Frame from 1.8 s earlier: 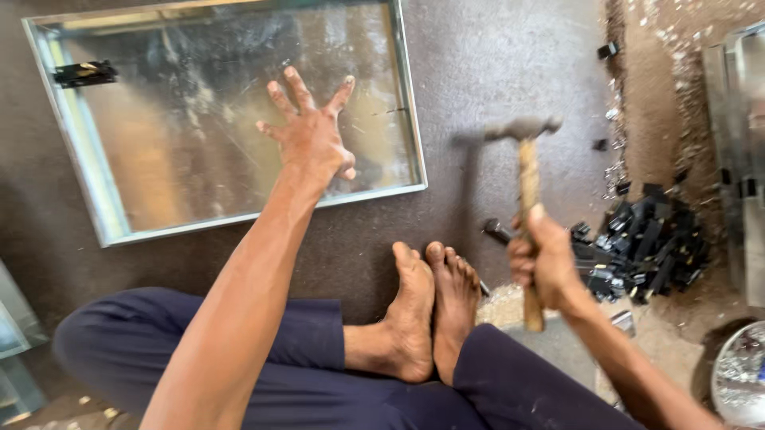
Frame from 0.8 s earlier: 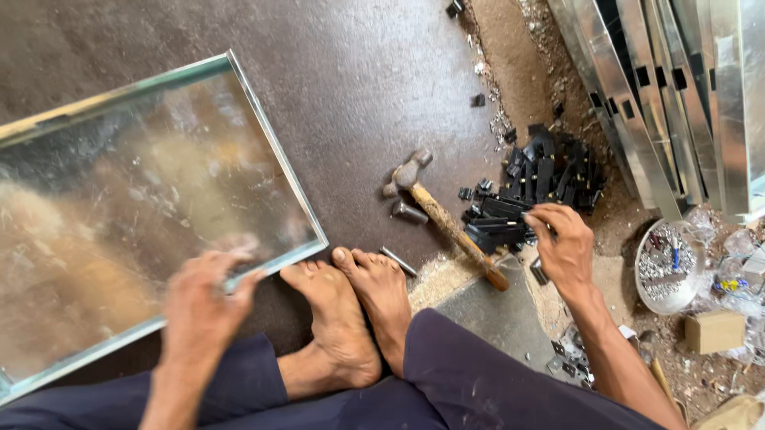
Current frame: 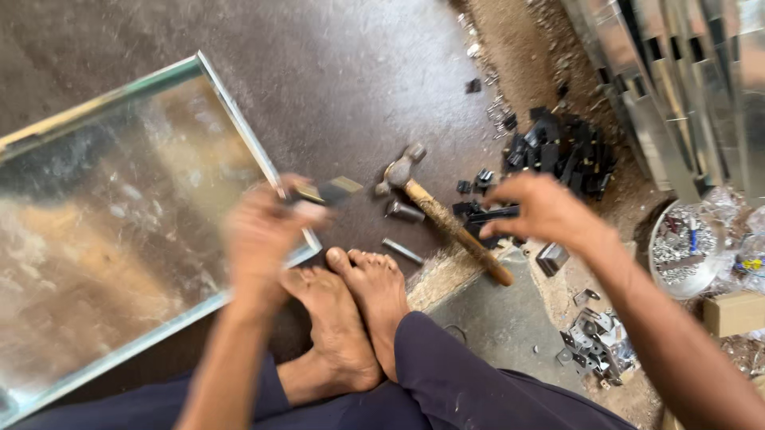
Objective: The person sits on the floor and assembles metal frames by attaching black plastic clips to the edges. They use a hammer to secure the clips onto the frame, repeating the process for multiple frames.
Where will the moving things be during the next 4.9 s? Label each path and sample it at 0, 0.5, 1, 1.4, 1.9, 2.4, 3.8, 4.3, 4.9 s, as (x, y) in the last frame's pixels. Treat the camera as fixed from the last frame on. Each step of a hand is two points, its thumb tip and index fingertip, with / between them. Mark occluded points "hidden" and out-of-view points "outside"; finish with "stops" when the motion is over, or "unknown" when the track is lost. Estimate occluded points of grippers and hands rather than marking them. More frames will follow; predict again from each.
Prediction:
wooden-handled ball-peen hammer: (448, 222) (448, 222) (448, 222) (448, 222) (448, 222) (437, 218) (461, 99) (442, 145) (440, 68)
black latch clip with brass bolt: (320, 192) (187, 144) (188, 84) (183, 85) (192, 73) (196, 91) (185, 65) stops
thin steel punch: (403, 251) (403, 251) (403, 251) (403, 251) (403, 251) (403, 251) hidden hidden (184, 28)
left hand: (319, 216)/(303, 185) (184, 156)/(176, 137) (175, 94)/(171, 82) (177, 98)/(160, 82) (188, 95)/(171, 82) (202, 97)/(173, 89) (367, 211)/(371, 201) (231, 94)/(258, 87) (191, 35)/(200, 25)
right hand: (488, 219)/(488, 202) (503, 67)/(506, 67) (246, 55)/(234, 46) (209, 100)/(222, 87) (261, 113)/(262, 88) (451, 247)/(466, 227) (462, 145)/(460, 179) (455, 191)/(458, 217) (411, 128)/(404, 157)

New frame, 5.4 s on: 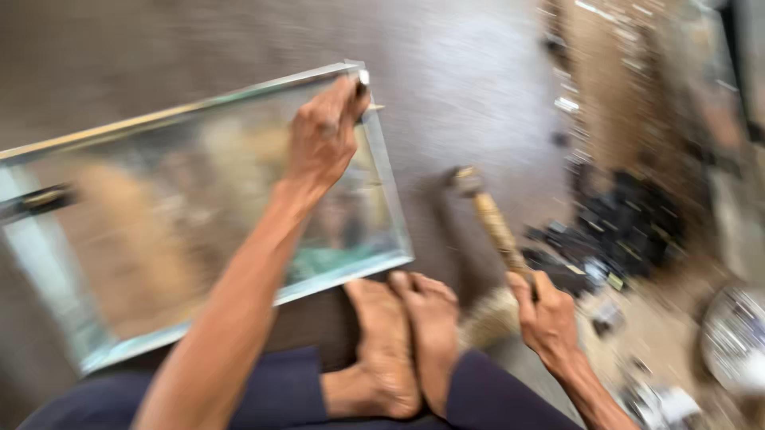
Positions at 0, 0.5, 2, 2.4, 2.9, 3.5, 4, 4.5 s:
shiny sheet-metal tray frame: (203, 215) (203, 215) (203, 215) (203, 215) (216, 212) (127, 210) (215, 217) (204, 210)
wooden-handled ball-peen hammer: (496, 233) (529, 270) (650, 170) (504, 240) (551, 283) (551, 283) (522, 268) (491, 223)
thin steel punch: (362, 81) (494, 171) (466, 18) stops
short thick steel rivet-setting cylinder: (519, 213) (569, 194) (362, 90) (387, 151) (517, 25) stops
left hand: (366, 97)/(364, 94) (533, 193)/(529, 195) (344, 102)/(351, 81) (343, 130)/(338, 109) (309, 264)/(301, 249) (178, 253)/(149, 270) (305, 303)/(294, 302) (286, 116)/(264, 104)
right hand: (507, 272)/(512, 281) (570, 201)/(574, 202) (488, 189)/(483, 209) (524, 277)/(533, 277) (584, 171)/(590, 170) (342, 147)/(340, 135) (521, 286)/(553, 262) (510, 284)/(513, 265)

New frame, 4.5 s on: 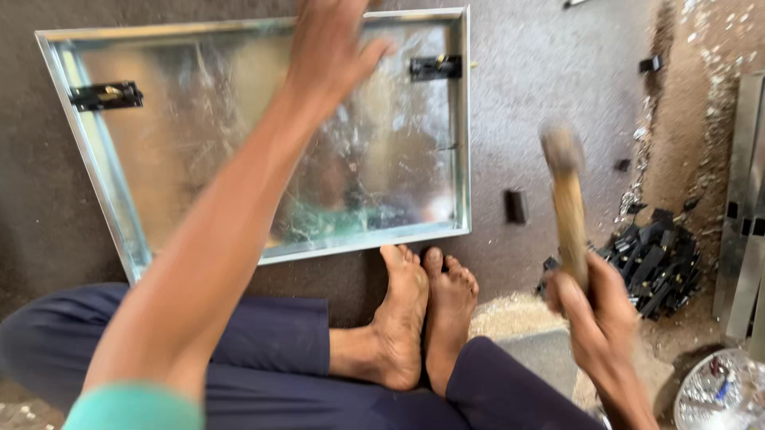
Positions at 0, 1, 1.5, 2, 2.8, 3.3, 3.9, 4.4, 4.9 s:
shiny sheet-metal tray frame: (275, 137) (279, 138) (289, 154) (289, 154) (289, 154) (289, 154) (289, 154) (289, 154) (289, 160)
wooden-handled ball-peen hammer: (570, 221) (497, 158) (562, 237) (543, 250) (732, 211) (512, 156) (475, 169) (504, 155) (520, 225)
thin steel punch: (576, 2) outside outside (532, 16) (434, 64) (422, 42) outside outside hidden
left hand: (387, 61)/(366, 43) (417, 63)/(396, 28) (542, 28)/(570, 4) (514, 6)/outside (426, 80)/(439, 67) (420, 47)/(426, 46) (415, 63)/outside (416, 60)/outside (441, 63)/outside
right hand: (563, 285)/(564, 268) (503, 215)/(499, 235) (555, 286)/(540, 305) (547, 291)/(536, 316) (644, 218)/(599, 238) (522, 213)/(518, 234) (504, 215)/(503, 239) (531, 206)/(517, 233) (527, 272)/(518, 280)

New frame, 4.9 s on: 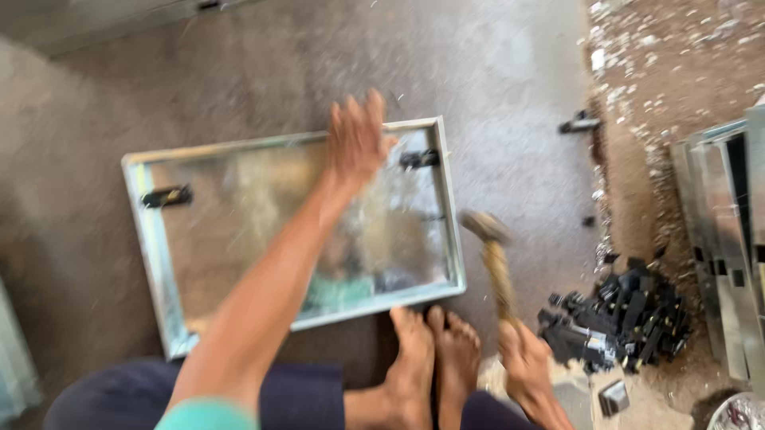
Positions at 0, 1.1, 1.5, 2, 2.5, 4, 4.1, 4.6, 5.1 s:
shiny sheet-metal tray frame: (296, 233) (228, 391) outside outside hidden hidden hidden hidden hidden
shiny sheet-metal tray frame: hidden hidden hidden hidden outside (261, 201) (272, 193) (235, 201) (235, 201)
wooden-handled ball-peen hammer: (500, 281) hidden hidden (531, 325) stops
black latch clip with brass bolt: hidden hidden hidden hidden hidden hidden hidden (588, 359) (472, 322)
left hand: (419, 151)/(389, 104) (247, 395)/(226, 349) outside outside (389, 376)/(392, 353) (391, 312)/(384, 298) (418, 319)/(412, 305) (522, 395)/(515, 386) (472, 330)/(478, 316)
right hand: (511, 325)/(504, 333) (401, 267)/(396, 246) (355, 316)/(344, 304) (369, 351)/(362, 331) (751, 320)/outside (573, 355)/(590, 339) (572, 359)/(581, 348) (595, 372)/(600, 354) (589, 307)/(600, 296)

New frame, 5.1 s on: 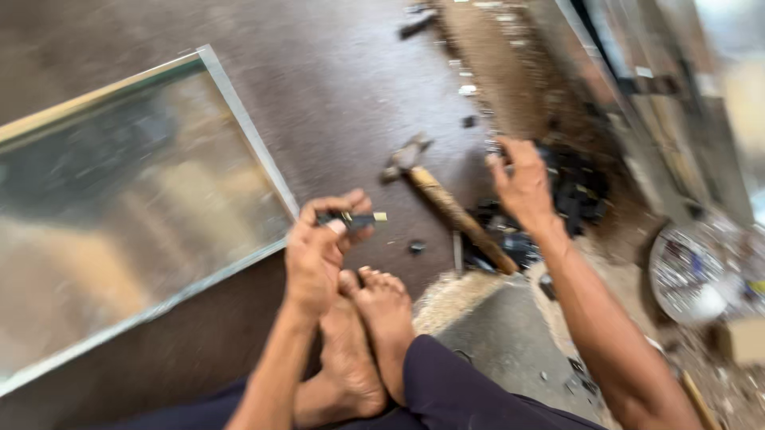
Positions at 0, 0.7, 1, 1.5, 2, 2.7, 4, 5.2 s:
wooden-handled ball-peen hammer: (452, 209) (452, 209) (452, 209) (452, 209) (452, 209) (380, 231) (503, 207) (452, 231)
black latch clip with brass bolt: (349, 219) (238, 230) (275, 211) (277, 209) (294, 195) (302, 203) (291, 199) (291, 199)
thin steel punch: (458, 251) (458, 251) (458, 251) (458, 251) (458, 251) hidden hidden (299, 158)
left hand: (351, 226)/(353, 210) (240, 239)/(228, 219) (272, 217)/(267, 210) (270, 221)/(261, 208) (289, 209)/(280, 201) (290, 210)/(281, 208) (461, 255)/(451, 235) (309, 172)/(304, 161)
right hand: (493, 162)/(499, 147) (440, 166)/(439, 157) (329, 197)/(322, 188) (292, 214)/(302, 206) (336, 203)/(344, 187) (398, 263)/(404, 269) (502, 253)/(494, 274) (460, 262)/(466, 273)

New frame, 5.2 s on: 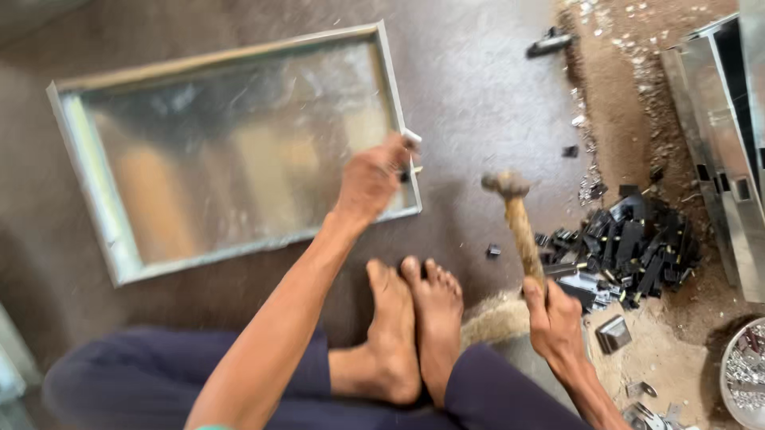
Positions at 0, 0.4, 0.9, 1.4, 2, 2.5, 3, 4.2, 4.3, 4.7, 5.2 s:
shiny sheet-metal tray frame: (237, 153) (237, 153) (237, 153) (237, 153) (237, 153) (237, 153) (206, 152) (224, 141) (230, 149) stops
wooden-handled ball-peen hammer: (524, 245) (495, 261) (478, 237) (666, 250) (476, 244) (521, 276) (521, 276) (518, 249) (517, 249) (437, 195) (454, 199)
black latch clip with brass bolt: (404, 173) (404, 173) (404, 173) (404, 173) (404, 173) (385, 171) (373, 141) stops
thin steel punch: (410, 139) (510, 159) (551, 117) stops
short thick steel rivet-setting cylinder: (550, 45) (474, 84) (373, 135) (383, 171) (391, 172) (490, 268) (490, 268) (490, 268) (490, 268) hidden hidden
left hand: (412, 154)/(409, 143) (533, 63)/(541, 43) (377, 146)/(385, 121) (373, 168)/(383, 161) (373, 167)/(386, 154) (389, 178)/(381, 170) (391, 220)/(366, 167) (350, 201)/(343, 187) (350, 201)/(344, 188) (351, 199)/(345, 188) (357, 199)/(352, 187)
right hand: (527, 275)/(526, 288) (504, 295)/(501, 306) (490, 281)/(494, 295) (572, 268)/(538, 271) (470, 270)/(468, 270) (570, 240)/(569, 240) (567, 167)/(575, 168) (523, 282)/(544, 279) (521, 279)/(533, 276) (449, 240)/(449, 252) (463, 240)/(464, 264)

